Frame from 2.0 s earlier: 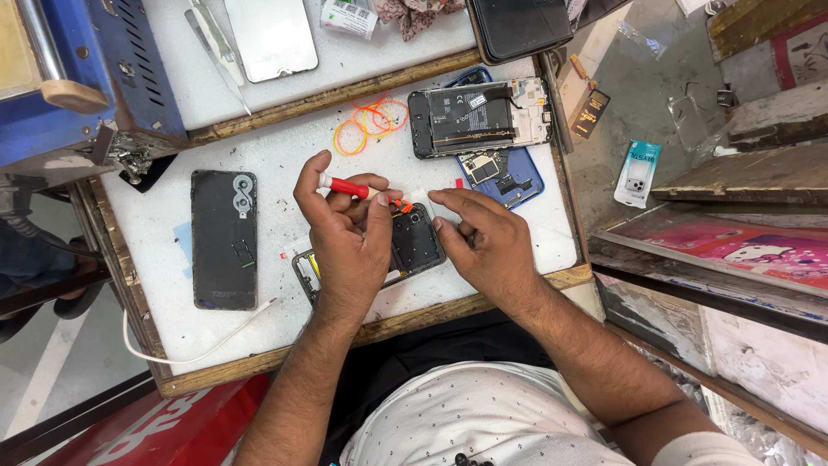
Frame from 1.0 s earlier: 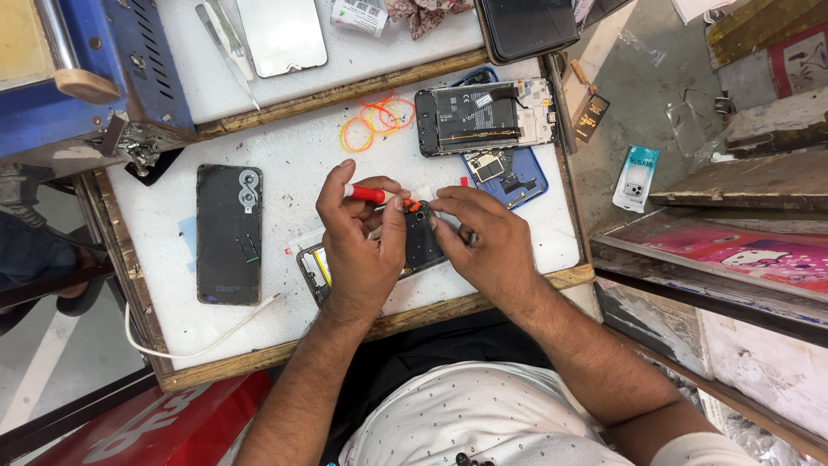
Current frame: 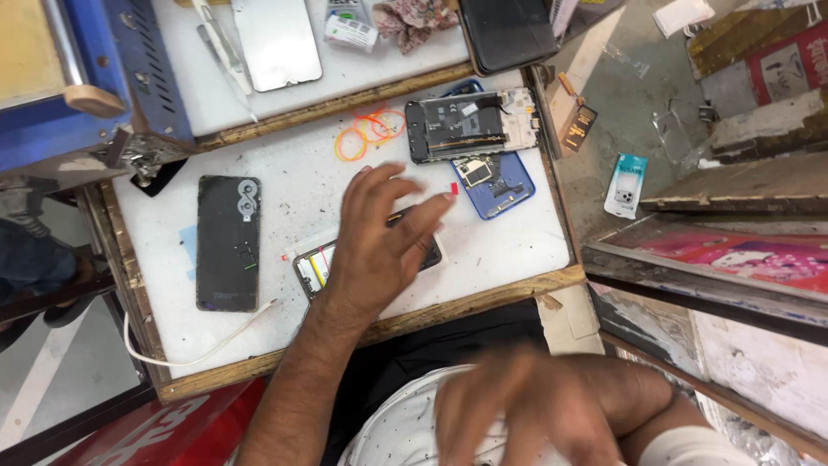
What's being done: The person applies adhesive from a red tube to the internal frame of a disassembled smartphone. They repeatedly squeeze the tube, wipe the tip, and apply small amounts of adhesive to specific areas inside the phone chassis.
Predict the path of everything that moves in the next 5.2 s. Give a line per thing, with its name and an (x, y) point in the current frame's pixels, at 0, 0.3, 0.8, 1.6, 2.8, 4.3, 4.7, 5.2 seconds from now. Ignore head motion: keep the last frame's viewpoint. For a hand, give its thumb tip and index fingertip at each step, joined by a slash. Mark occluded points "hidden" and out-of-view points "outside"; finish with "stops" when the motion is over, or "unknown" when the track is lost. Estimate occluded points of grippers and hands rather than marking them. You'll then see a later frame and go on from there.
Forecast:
red and white tube-shaped precision tool with orange tip: hidden hidden hidden hidden (376, 227) (416, 266) (411, 262) (405, 268)
left hand: (418, 226)/(442, 197) (426, 224)/(453, 195) (434, 223)/(462, 194) (433, 225)/(456, 194) (399, 229)/(341, 182) (440, 263)/(400, 247) (442, 260)/(399, 240) (434, 262)/(398, 254)
right hand: (544, 436)/(501, 435) outside outside (465, 252)/(457, 251) (451, 266)/(450, 240) (454, 264)/(455, 252) (453, 263)/(455, 253) (456, 271)/(457, 230)

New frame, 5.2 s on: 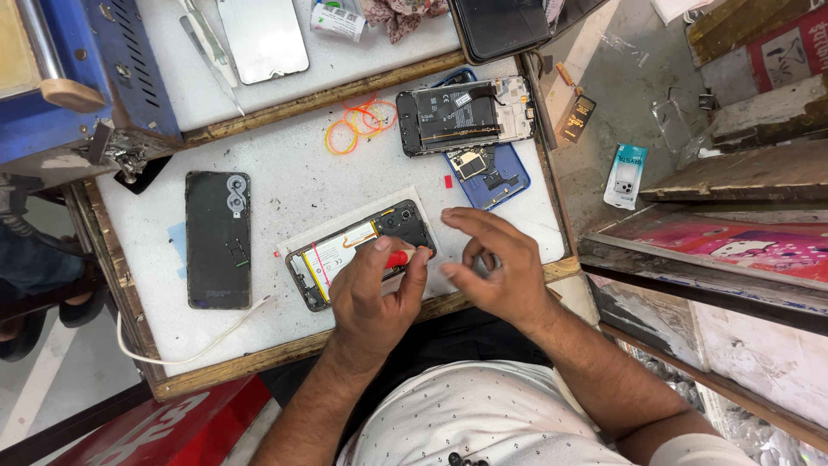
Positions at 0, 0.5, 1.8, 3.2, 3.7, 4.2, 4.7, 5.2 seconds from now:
red and white tube-shaped precision tool with orange tip: (397, 259) (403, 260) (409, 260) (449, 252) (452, 255) (453, 258) (226, 210) (230, 219)
left hand: (427, 252)/(389, 244) (428, 254)/(396, 246) (430, 255)/(404, 247) (449, 274)/(481, 252) (453, 277)/(488, 264) (454, 273)/(492, 259) (250, 207)/(189, 183) (253, 217)/(188, 198)
right hand: (451, 262)/(451, 221) (494, 233)/(463, 222) (496, 232)/(462, 225) (460, 248)/(450, 217) (457, 254)/(453, 217) (454, 254)/(452, 223) (461, 244)/(447, 219) (461, 244)/(447, 221)

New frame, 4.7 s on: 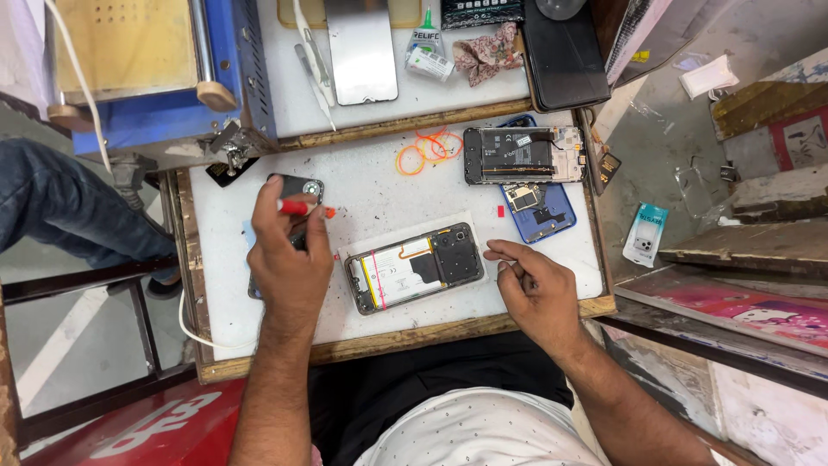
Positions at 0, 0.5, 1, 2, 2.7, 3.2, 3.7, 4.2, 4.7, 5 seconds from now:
red and white tube-shaped precision tool with orange tip: (303, 208) (305, 217) (428, 254) (454, 273) (455, 255) (449, 252) (455, 253) hidden hidden hidden
left hand: (321, 208)/(280, 180) (321, 218)/(276, 193) (444, 267)/(401, 221) (463, 271)/(443, 260) (464, 258)/(448, 238) (458, 255)/(440, 228) (467, 255)/(455, 231) (477, 265)/(514, 240) (478, 265)/(507, 233) (485, 265)/(515, 232)
right hand: (505, 266)/(494, 241) (504, 266)/(494, 243) (484, 288)/(485, 262) (480, 291)/(487, 250) (508, 265)/(498, 238) (509, 265)/(499, 238) (509, 266)/(497, 239) (481, 284)/(488, 243) (477, 289)/(488, 250) (480, 290)/(489, 253)

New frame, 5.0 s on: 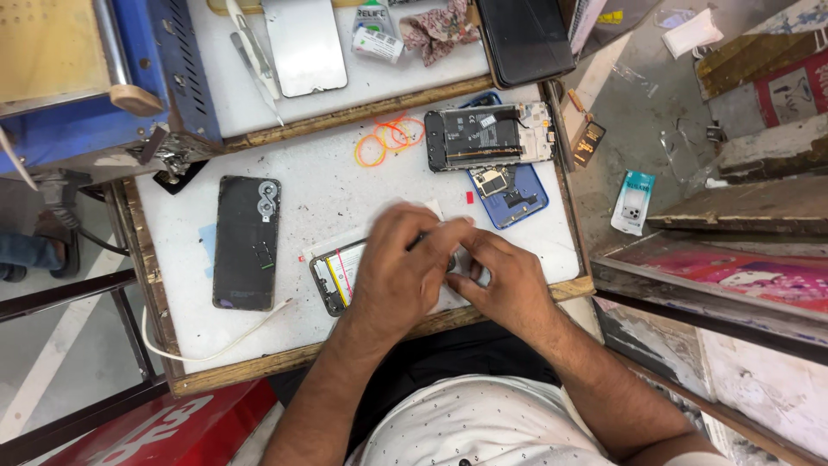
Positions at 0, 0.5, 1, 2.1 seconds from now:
left hand: (449, 258)/(475, 224) (457, 263)/(485, 238) (457, 268)/(478, 243) (436, 256)/(442, 232)

